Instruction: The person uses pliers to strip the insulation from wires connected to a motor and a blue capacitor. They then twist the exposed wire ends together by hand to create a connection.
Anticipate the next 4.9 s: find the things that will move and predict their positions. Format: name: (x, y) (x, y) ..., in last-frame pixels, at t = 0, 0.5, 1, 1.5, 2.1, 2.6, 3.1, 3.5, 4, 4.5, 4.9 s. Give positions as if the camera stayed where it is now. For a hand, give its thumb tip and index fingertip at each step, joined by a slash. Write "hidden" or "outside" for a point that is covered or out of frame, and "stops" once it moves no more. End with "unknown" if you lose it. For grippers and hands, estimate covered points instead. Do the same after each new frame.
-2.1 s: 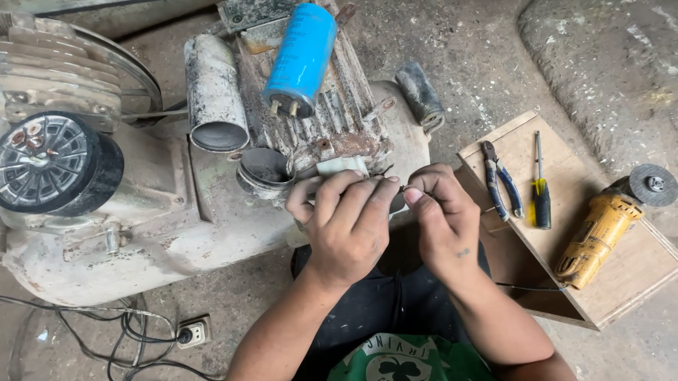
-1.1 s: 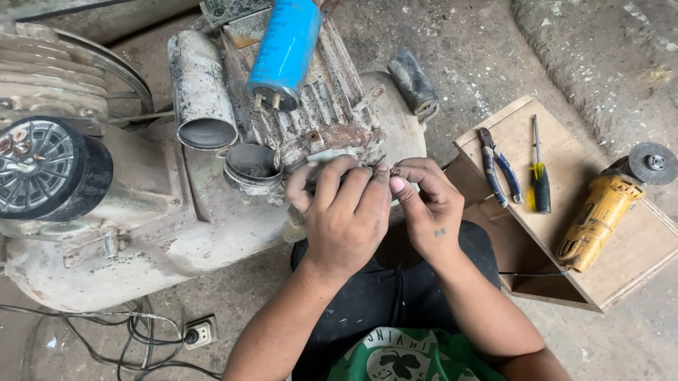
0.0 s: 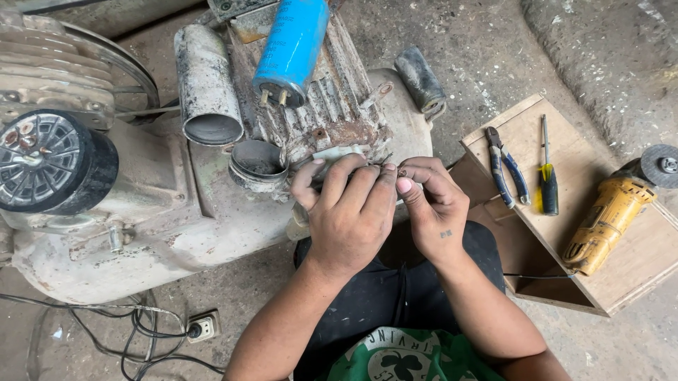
left hand: (390, 167)/(391, 179) (392, 167)/(393, 176) (406, 176)/(402, 167) (405, 171)/(401, 164) (404, 181)/(401, 170) (397, 181)/(392, 182) (389, 180)/(392, 182) (387, 161)/(389, 173) stops
right hand: (399, 177)/(396, 180) (397, 176)/(392, 179) (400, 176)/(403, 170) (401, 174)/(403, 161) (418, 179)/(416, 176) (413, 185)/(418, 179) (414, 179)/(421, 199) (415, 189)/(416, 173) (415, 184)/(417, 194) (412, 189)/(413, 170) (411, 186)/(417, 179)

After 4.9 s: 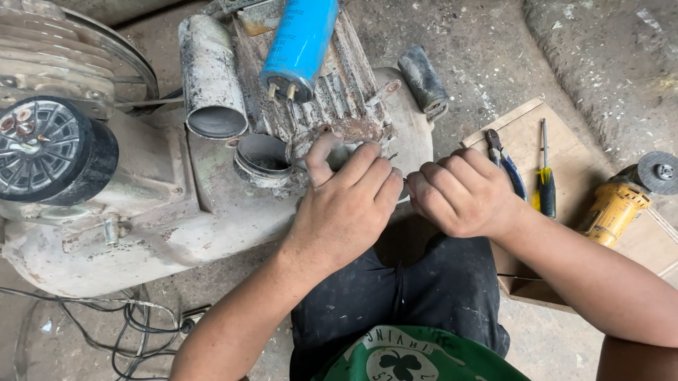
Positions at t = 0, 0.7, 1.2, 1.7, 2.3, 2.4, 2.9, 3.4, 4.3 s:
blue-handled cutting pliers: (503, 162) (503, 162) (503, 162) (507, 162) (457, 167) (455, 169) (452, 173) (450, 175) (446, 177)
left hand: (390, 164)/(390, 171) (392, 168)/(392, 173) (392, 177)/(396, 182) (397, 173)/(403, 181) (390, 178)/(404, 176) (389, 179)/(405, 175) (389, 177)/(401, 180) (388, 181)/(403, 177) (392, 174)/(398, 181)
right hand: (412, 186)/(418, 180) (433, 173)/(429, 189) (419, 175)/(414, 194) (495, 182)/(515, 173) (468, 174)/(473, 167) (467, 174)/(471, 167) (456, 174)/(460, 152) (449, 176)/(456, 150) (433, 191)/(457, 172)

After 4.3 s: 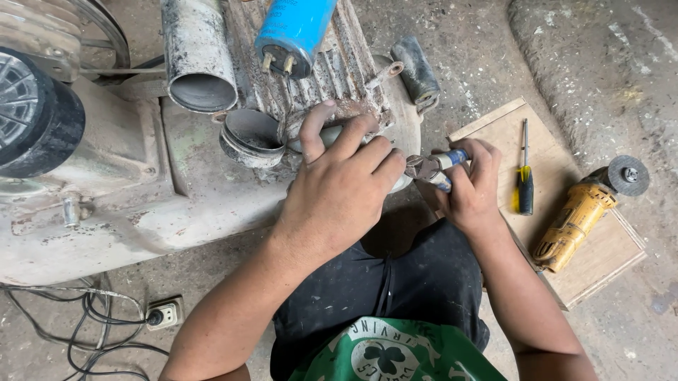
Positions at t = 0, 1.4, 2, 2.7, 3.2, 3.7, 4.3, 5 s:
blue-handled cutting pliers: (436, 166) (435, 171) (428, 184) (492, 146) (489, 153) stops
right hand: (421, 180)/(446, 162) (428, 190)/(446, 168) (422, 211)/(438, 204) (478, 161)/(498, 157) (417, 178)/(426, 157) (405, 174)/(419, 178) (439, 156)/(433, 164) (401, 170)/(399, 167)

